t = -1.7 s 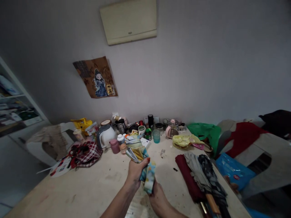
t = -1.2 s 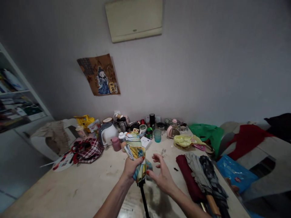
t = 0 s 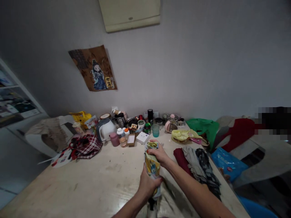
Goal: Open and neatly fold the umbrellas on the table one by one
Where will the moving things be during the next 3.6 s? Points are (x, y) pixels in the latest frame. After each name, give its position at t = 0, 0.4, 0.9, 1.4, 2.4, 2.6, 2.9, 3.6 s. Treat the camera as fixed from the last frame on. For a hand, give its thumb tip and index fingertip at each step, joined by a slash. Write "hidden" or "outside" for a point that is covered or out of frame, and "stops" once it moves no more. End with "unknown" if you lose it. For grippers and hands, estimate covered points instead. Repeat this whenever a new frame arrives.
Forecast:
yellow floral umbrella: (153, 167) (142, 156) (137, 158) (146, 155) (150, 162) (150, 169) (149, 161) (144, 161)
left hand: (162, 178)/(153, 161) (150, 165)/(144, 154) (146, 165)/(142, 159) (154, 166)/(151, 154) (152, 176)/(156, 171) (148, 179)/(159, 175) (157, 177)/(153, 168) (149, 169)/(150, 166)
right hand: (148, 151)/(149, 141) (147, 161)/(148, 161) (163, 144)/(166, 148) (153, 158)/(157, 163) (157, 159)/(159, 161) (155, 161)/(154, 162) (152, 155)/(157, 160) (151, 156)/(152, 158)

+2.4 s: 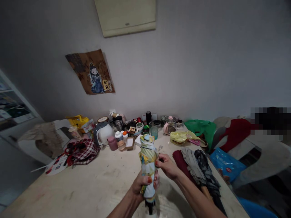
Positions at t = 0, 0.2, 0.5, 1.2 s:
yellow floral umbrella: (148, 166) (149, 173) (148, 165) (143, 165)
left hand: (151, 181)/(155, 175) (147, 184)/(158, 179) (156, 181)/(152, 172) (148, 173)/(149, 169)
right hand: (155, 163)/(157, 164) (154, 165)/(153, 166) (151, 158)/(155, 164) (149, 159)/(151, 162)

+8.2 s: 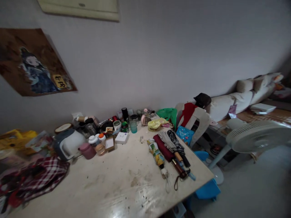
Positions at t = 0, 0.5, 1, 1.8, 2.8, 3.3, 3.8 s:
yellow floral umbrella: (157, 156) (157, 156) (154, 154) (139, 148) (148, 142) (142, 145) (139, 143)

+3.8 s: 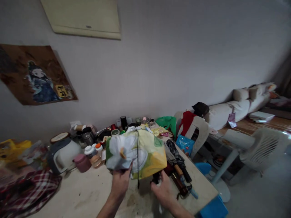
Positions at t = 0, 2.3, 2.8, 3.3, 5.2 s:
yellow floral umbrella: (136, 156) hidden hidden (73, 208) (73, 208)
gray umbrella with wooden handle: (170, 154) (170, 154) (167, 154) (148, 154) (97, 186)
right hand: (152, 183)/(153, 175) (174, 171)/(173, 167) (176, 169)/(176, 171) (162, 173)/(161, 176) (126, 206)/(127, 212)

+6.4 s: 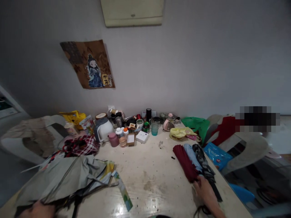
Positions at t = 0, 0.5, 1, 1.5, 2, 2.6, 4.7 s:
dark red umbrella: (186, 163) (187, 163) (185, 160) (156, 156) (140, 168) (212, 138) (106, 170)
light blue umbrella: (193, 159) (193, 159) (193, 159) (193, 159) (193, 159) hidden (183, 148)
right hand: (195, 181)/(195, 180) (197, 186)/(195, 183) (185, 178)/(187, 180) (178, 189)/(174, 181) (179, 185)/(174, 181) (195, 170)/(199, 174) (188, 172)/(190, 177)

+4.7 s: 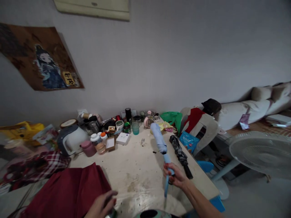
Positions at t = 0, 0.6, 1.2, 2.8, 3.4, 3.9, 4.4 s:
light blue umbrella: (160, 142) (135, 159) (130, 161) (139, 148) (88, 171) (95, 175) (89, 175)
black camouflage umbrella: (179, 151) (179, 151) (179, 151) (179, 151) (179, 151) (179, 144) (178, 135)
left hand: (118, 190)/(122, 186) (135, 166)/(136, 177) (130, 169)/(134, 165) (149, 179)/(152, 174) (96, 196)/(95, 198) (102, 207)/(99, 200) (119, 207)/(120, 195)
right hand: (164, 164)/(167, 167) (158, 185)/(155, 180) (157, 197)/(155, 193) (154, 181)/(154, 182) (183, 167)/(184, 166) unknown

